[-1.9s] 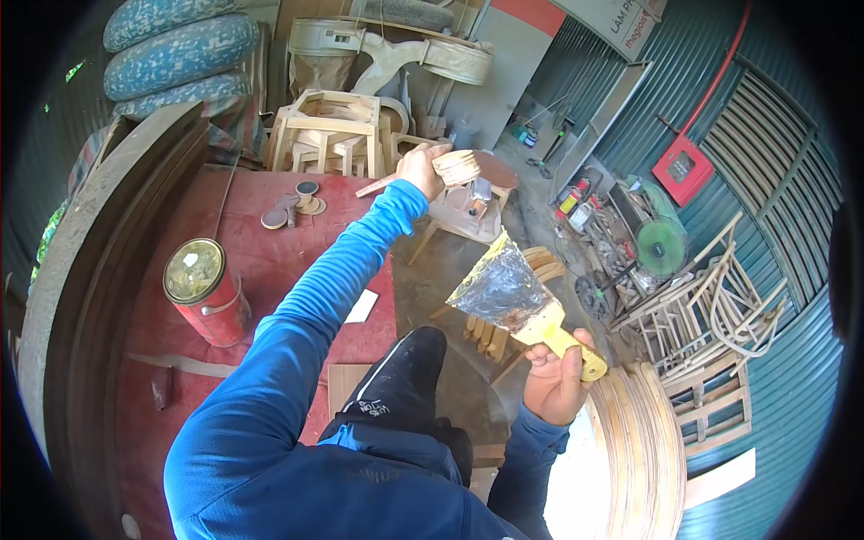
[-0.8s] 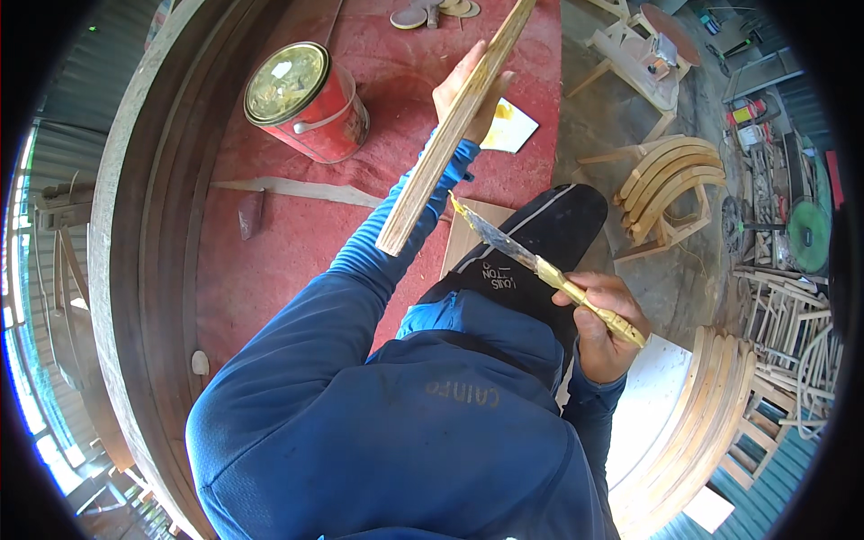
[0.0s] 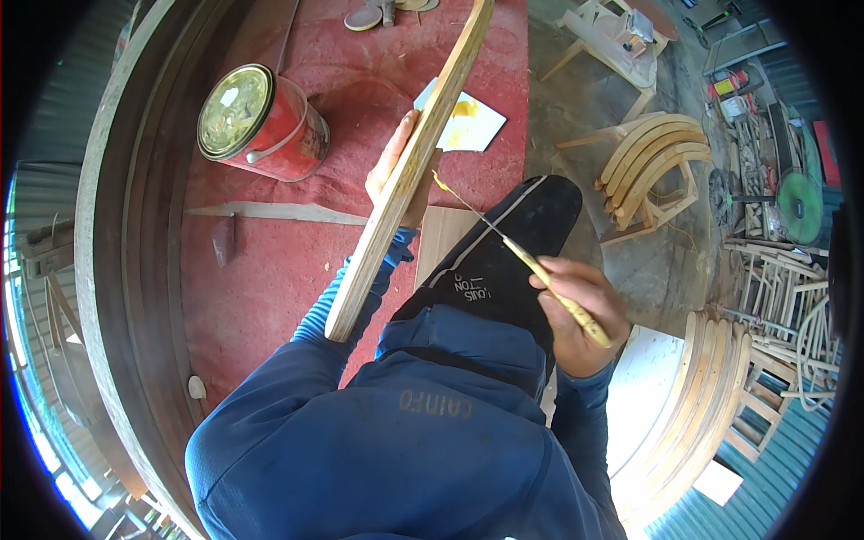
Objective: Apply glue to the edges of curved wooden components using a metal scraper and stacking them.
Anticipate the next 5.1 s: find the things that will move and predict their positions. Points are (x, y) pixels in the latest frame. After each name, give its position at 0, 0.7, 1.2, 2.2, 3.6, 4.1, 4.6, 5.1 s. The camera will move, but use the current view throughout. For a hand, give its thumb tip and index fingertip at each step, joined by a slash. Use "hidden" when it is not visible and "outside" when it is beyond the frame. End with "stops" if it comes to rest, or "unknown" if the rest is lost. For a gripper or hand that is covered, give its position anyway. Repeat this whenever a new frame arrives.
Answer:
metal scraper with yellow handle: (513, 247) (476, 244) (464, 224) (466, 225) (468, 253) (525, 161) (412, 273) (508, 178)
curved laminated wooden piece: (412, 165) (411, 159) (408, 160) (407, 163) (369, 175) (380, 174) (386, 159) (317, 150)
left hand: (437, 153)/(407, 116) (427, 148)/(399, 113) (394, 150)/(401, 119) (390, 162)/(397, 131) (383, 166)/(366, 132) (397, 179)/(374, 144) (393, 181)/(367, 145) (302, 206)/(283, 176)
right hand: (546, 289)/(554, 274) (496, 308)/(486, 292) (482, 288)/(471, 267) (490, 278)/(483, 249) (530, 250)/(521, 227) (589, 174)/(581, 148) (443, 324)/(431, 294) (553, 205)/(556, 182)

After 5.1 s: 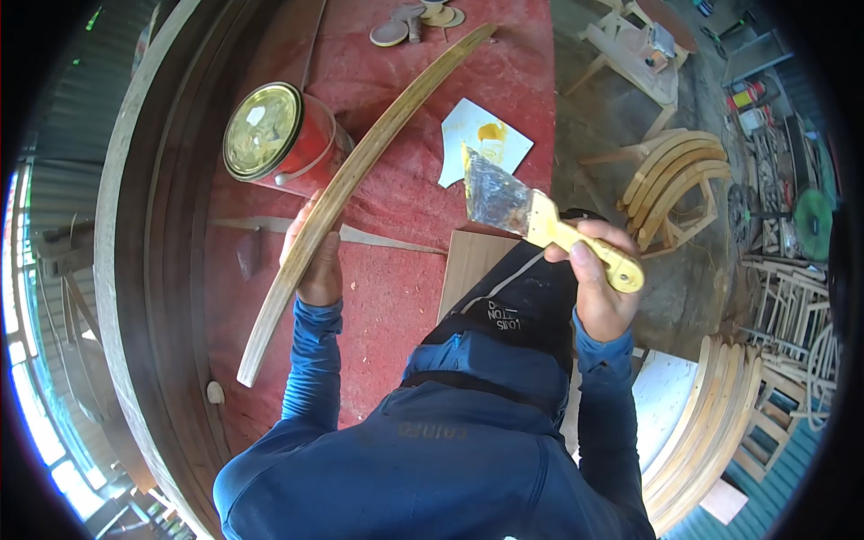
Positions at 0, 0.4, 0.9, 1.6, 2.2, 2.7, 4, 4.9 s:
metal scraper with yellow handle: (537, 219) (489, 188) (426, 181) (451, 179) (440, 218) (437, 196) (517, 237) (497, 104)
curved laminated wooden piece: (346, 178) (338, 190) (341, 189) (358, 190) (354, 195) (346, 191) (332, 166) (333, 148)
left hand: (332, 235)/(312, 203) (325, 247)/(304, 215) (324, 245)/(302, 216) (339, 253)/(315, 223) (340, 254)/(315, 224) (330, 249)/(310, 220) (306, 234)/(290, 204) (274, 256)/(277, 222)
right hand: (579, 247)/(583, 224) (523, 218)/(524, 195) (441, 235)/(420, 214) (470, 231)/(451, 202) (468, 271)/(448, 240) (476, 237)/(463, 213) (563, 258)/(557, 232) (516, 118)/(514, 101)

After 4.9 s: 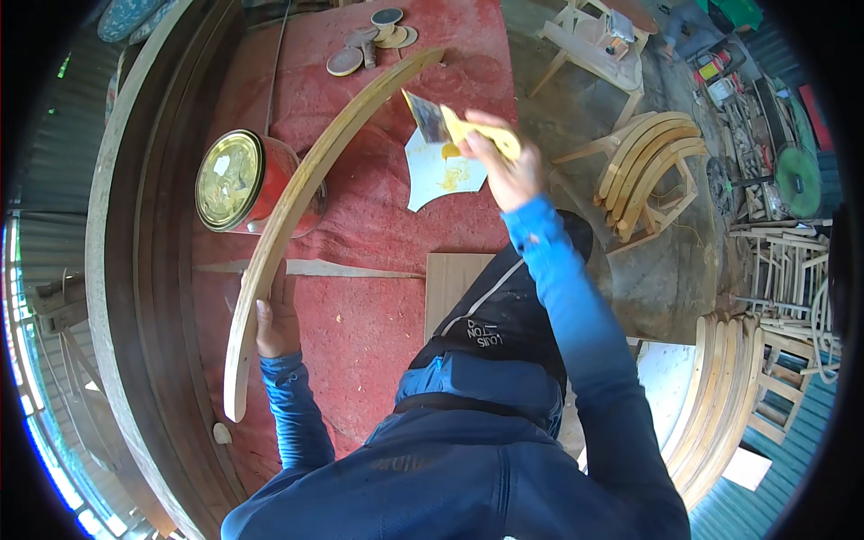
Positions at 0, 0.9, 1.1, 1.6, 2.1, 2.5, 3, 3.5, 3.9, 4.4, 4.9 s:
metal scraper with yellow handle: (452, 126) (451, 177) (466, 182) (366, 171) (444, 69) (422, 189) (439, 106) (524, 191) (602, 253) (647, 323) (649, 342)
curved laminated wooden piece: (300, 189) (293, 186) (294, 180) (282, 202) (290, 187) (297, 187) (308, 184) (337, 168) (382, 126) (407, 242) (367, 186)
left hand: (257, 301)/(256, 267) (252, 295)/(256, 261) (249, 291)/(253, 257) (234, 323)/(221, 285) (225, 319)/(220, 283) (231, 323)/(215, 281) (250, 311)/(233, 262) (282, 282)/(276, 225) (255, 150)/(358, 122) (383, 241)/(412, 249) (345, 218)/(378, 204)
right hand: (473, 137)/(470, 119) (497, 174)/(481, 157) (516, 181)/(501, 163) (413, 152)/(397, 137) (456, 63)/(456, 54) (470, 178)/(457, 161) (479, 109)/(474, 91) (574, 200)/(566, 180) (640, 282)/(638, 264) (665, 359)/(668, 344) (654, 380)/(654, 368)

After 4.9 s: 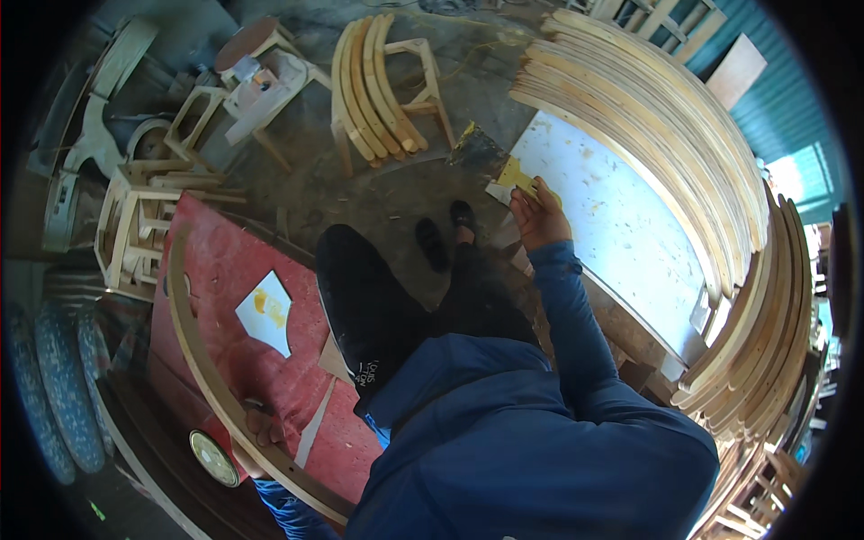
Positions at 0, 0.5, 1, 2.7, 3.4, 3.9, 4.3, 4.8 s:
metal scraper with yellow handle: (505, 174) (547, 180) stops
curved laminated wooden piece: (223, 398) (145, 329) (110, 311) (377, 111) (391, 95) (392, 101) (389, 90) (389, 90)
left hand: (234, 419)/(238, 396) (185, 376)/(194, 354) (114, 328)/(111, 284) (316, 254)/(316, 246) (315, 254)/(316, 248) (316, 254)/(316, 250) (312, 258)/(311, 253) (312, 238)/(311, 235)
right hand: (542, 188)/(533, 180) (574, 190)/(571, 184) (555, 209)/(558, 192) (421, 202)/(427, 182) (424, 150)/(431, 132) (420, 150)/(427, 129) (366, 192)/(365, 171) (608, 190)/(620, 173)

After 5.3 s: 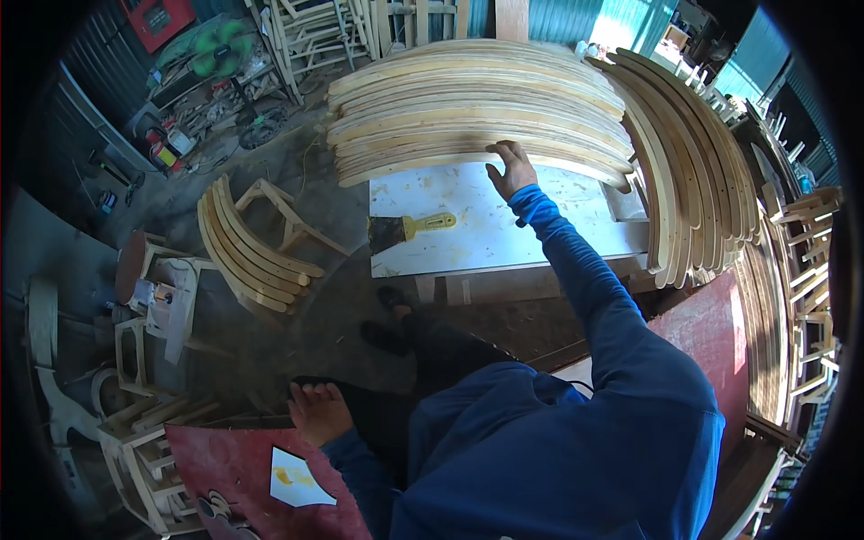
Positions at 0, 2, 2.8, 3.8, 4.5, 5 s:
metal scraper with yellow handle: (408, 227) (409, 225) (454, 253) (459, 285) (437, 295) (444, 293)
curved laminated wooden piece: (483, 150) outside (371, 360) (400, 367) stops
right hand: (488, 166)/(490, 148) (419, 228)/(421, 207) (467, 270)/(460, 265) (474, 301)/(463, 280) (456, 310)/(441, 294) (466, 299)/(449, 289)

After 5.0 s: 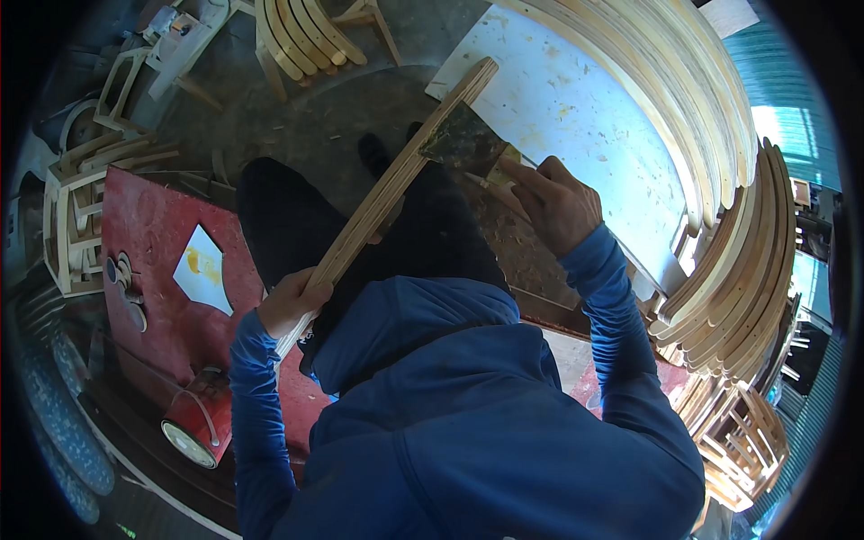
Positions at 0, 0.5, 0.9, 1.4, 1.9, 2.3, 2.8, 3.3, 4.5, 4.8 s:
metal scraper with yellow handle: (499, 165) (495, 169) (501, 170) (574, 125) (562, 138) (517, 143) (441, 219) (505, 116) (445, 191) (454, 199)
right hand: (519, 191)/(510, 166) (511, 197)/(504, 173) (516, 201)/(511, 177) (595, 184)/(594, 153) (593, 168)/(597, 151) (526, 169)/(527, 144) (457, 286)/(435, 257) (542, 83)/(531, 82) (474, 260)/(452, 230) (483, 268)/(463, 237)

